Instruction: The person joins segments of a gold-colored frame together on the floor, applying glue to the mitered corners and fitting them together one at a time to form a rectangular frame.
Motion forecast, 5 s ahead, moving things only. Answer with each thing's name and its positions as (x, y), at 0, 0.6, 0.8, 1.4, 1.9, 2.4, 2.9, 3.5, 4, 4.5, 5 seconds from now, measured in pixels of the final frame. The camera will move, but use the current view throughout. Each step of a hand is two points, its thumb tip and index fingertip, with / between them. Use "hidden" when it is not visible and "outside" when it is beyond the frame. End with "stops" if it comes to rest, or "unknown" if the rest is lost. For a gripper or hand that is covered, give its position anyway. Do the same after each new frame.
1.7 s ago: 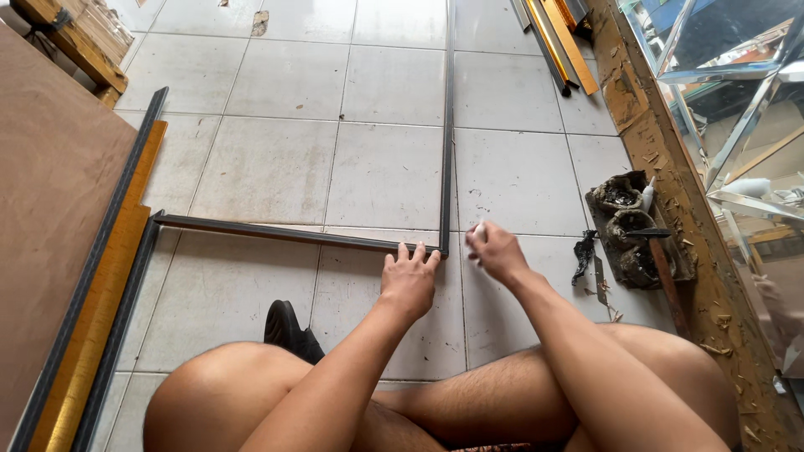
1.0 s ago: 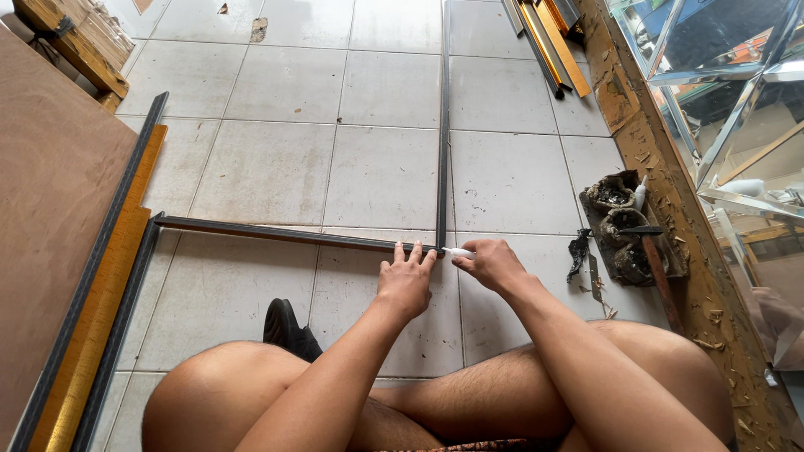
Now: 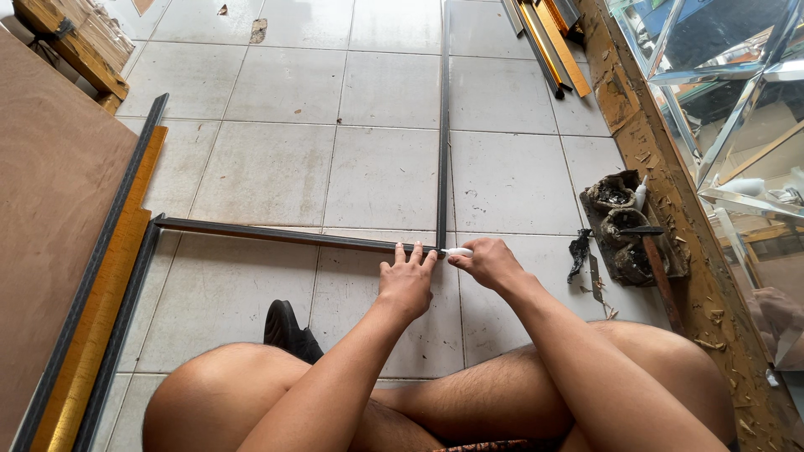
small white glue bottle: (461, 252) (496, 223) (498, 227) (497, 234) stops
L-shaped gold frame section: (440, 251) (440, 251) (440, 255) (441, 253) (439, 254) (448, 238) (457, 223) (487, 226) (444, 240) (430, 245) (429, 249)
left hand: (428, 294)/(433, 255) (414, 257)/(419, 242) (420, 263)/(419, 246) (420, 258)/(423, 248) (424, 258)/(426, 252) (373, 250)/(371, 242) (407, 184)/(379, 162) (493, 180)/(493, 176) (425, 201)/(415, 198) (402, 217)/(391, 218) (401, 221)/(366, 208)
right hand: (452, 259)/(458, 260) (486, 229)/(488, 217) (489, 233)/(494, 222) (442, 220)/(453, 241) (438, 223)/(445, 249) (415, 251)/(405, 233) (441, 214)/(439, 200) (505, 196)/(523, 166) (471, 202)/(485, 182) (450, 210)/(462, 203) (452, 216)/(471, 210)

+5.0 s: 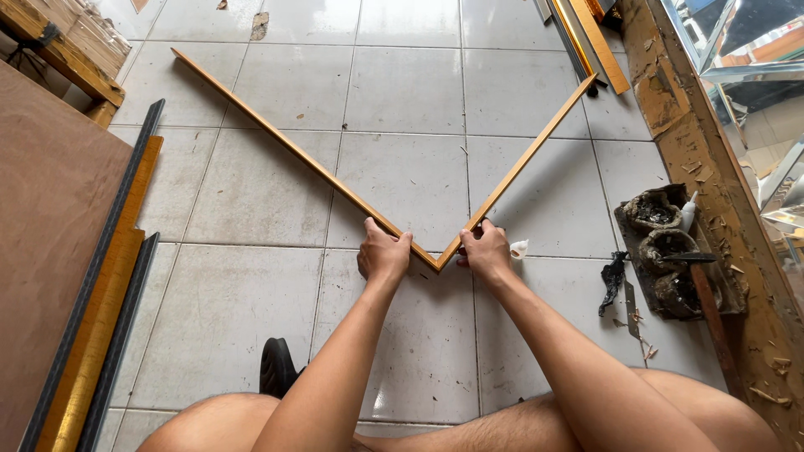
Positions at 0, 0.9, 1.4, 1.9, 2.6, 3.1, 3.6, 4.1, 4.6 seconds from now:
L-shaped gold frame section: (438, 266) (419, 267) (422, 281) (422, 281) (422, 281) (422, 281) (422, 281) (442, 253) (434, 247)
short gold frame strip: (90, 345) (90, 345) (90, 419) (107, 433) (297, 158) (395, 242) (363, 121) (518, 142) (540, 176)
left hand: (407, 236)/(370, 221) (328, 201)/(313, 188) outside/(25, 442) (109, 451)/outside (293, 154)/(293, 151) (360, 289)/(372, 260) (427, 193)/(419, 204) (448, 257)/(437, 242) (433, 260)/(430, 236)
right hand: (463, 233)/(485, 223) (361, 271)/(361, 247) (125, 418)/(139, 409) (133, 409)/(140, 392) (284, 209)/(283, 234) (493, 219)/(488, 160) (416, 237)/(418, 214) (475, 222)/(495, 212) (489, 230)/(507, 223)

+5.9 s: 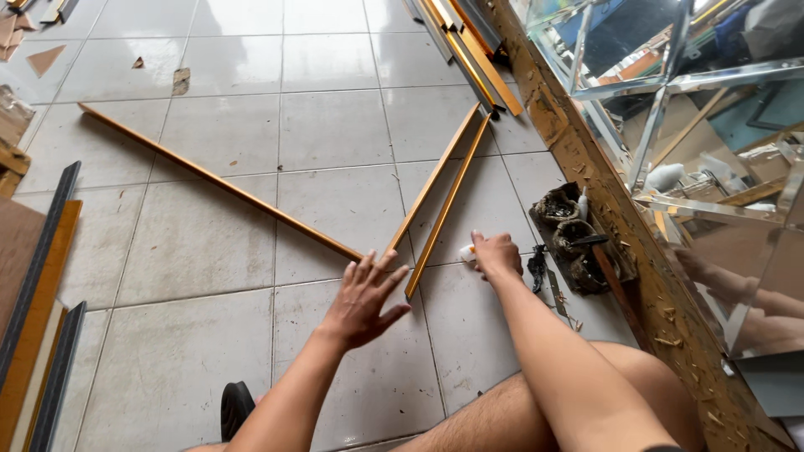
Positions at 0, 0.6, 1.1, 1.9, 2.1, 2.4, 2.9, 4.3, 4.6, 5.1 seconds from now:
small white glue bottle: (469, 254) (504, 245) (494, 259) stops
long gold frame strip: (30, 320) (30, 320) (30, 320) outside outside outside outside (214, 229) (222, 226) (223, 222)
left hand: (410, 306)/(408, 267) (426, 326)/(424, 285) (414, 319)/(411, 278) outside outside outside (116, 255)/(118, 246) (365, 307)/(368, 300) (369, 299)/(368, 295) (371, 304)/(369, 293)
right hand: (474, 234)/(486, 246) (492, 247)/(510, 244) (496, 261)/(529, 263) outside outside outside (46, 333)/(94, 327) (406, 275)/(402, 281) (391, 282)/(385, 283) (387, 283)/(382, 285)

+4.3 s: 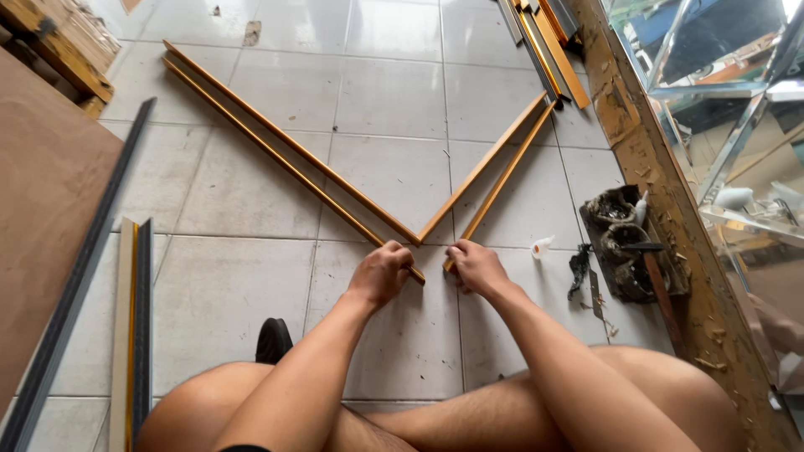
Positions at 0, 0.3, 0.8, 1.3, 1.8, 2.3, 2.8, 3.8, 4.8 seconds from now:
left hand: (405, 274)/(409, 268) (410, 267)/(410, 263) (411, 272)/(411, 261) (418, 282)/(411, 256) (419, 282)/(413, 256) (420, 282)/(416, 255) (418, 282)/(415, 257) (419, 283)/(415, 258) (412, 273)/(411, 259)
right hand: (452, 249)/(446, 255) (435, 254)/(429, 253) (432, 254)/(426, 255) (432, 252)/(425, 257) (427, 254)/(424, 257) (429, 254)/(425, 261) (427, 255)/(425, 261) (427, 256)/(425, 263) (434, 249)/(430, 254)

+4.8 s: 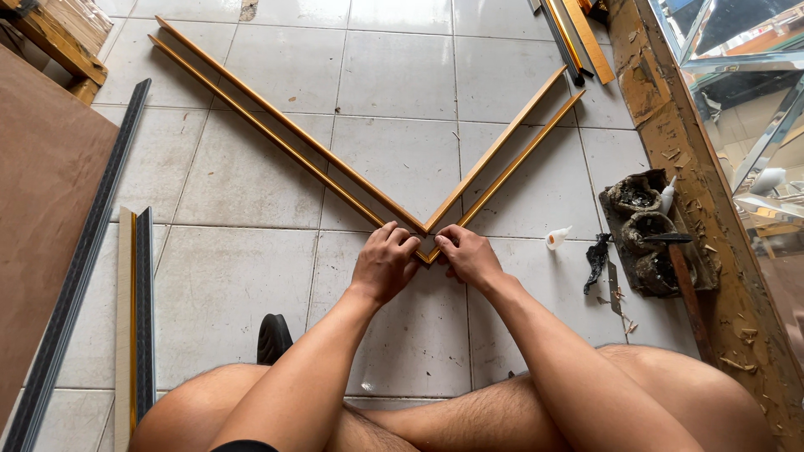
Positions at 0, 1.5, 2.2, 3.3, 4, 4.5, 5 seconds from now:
left hand: (416, 262)/(415, 247) (419, 265)/(418, 258) (422, 267)/(418, 257) (421, 266)/(422, 259) (417, 254)/(443, 243) (424, 259)/(441, 260) (427, 259)/(437, 268)
right hand: (439, 239)/(435, 243) (444, 247)/(435, 245) (444, 246)/(434, 246) (439, 250)/(431, 252) (446, 266)/(449, 250) (441, 281)/(447, 265) (458, 268)/(462, 256)

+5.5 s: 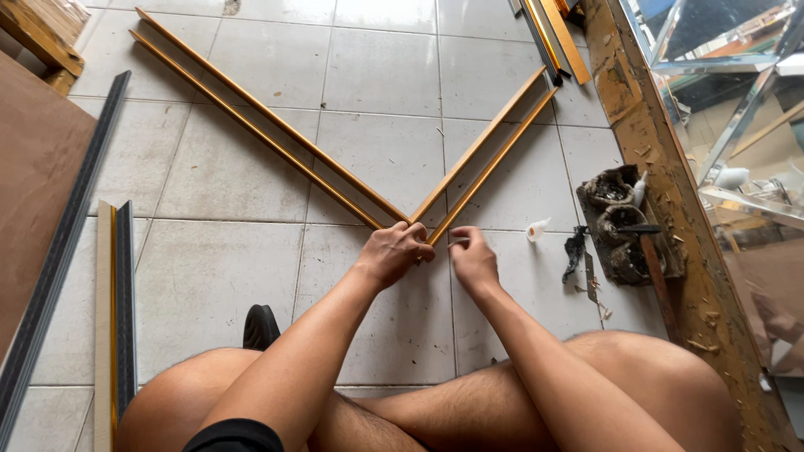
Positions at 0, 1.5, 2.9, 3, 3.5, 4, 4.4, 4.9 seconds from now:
small white glue bottle: (535, 231) (425, 282) (424, 277) (424, 278) (425, 275) (425, 275) (480, 257) (480, 240)
right hand: (454, 250)/(449, 234) (425, 300)/(435, 299) (424, 292)/(437, 298) (423, 290)/(438, 297) (424, 288)/(438, 297) (422, 288)/(437, 297) (472, 260)/(482, 254) (480, 253)/(508, 224)

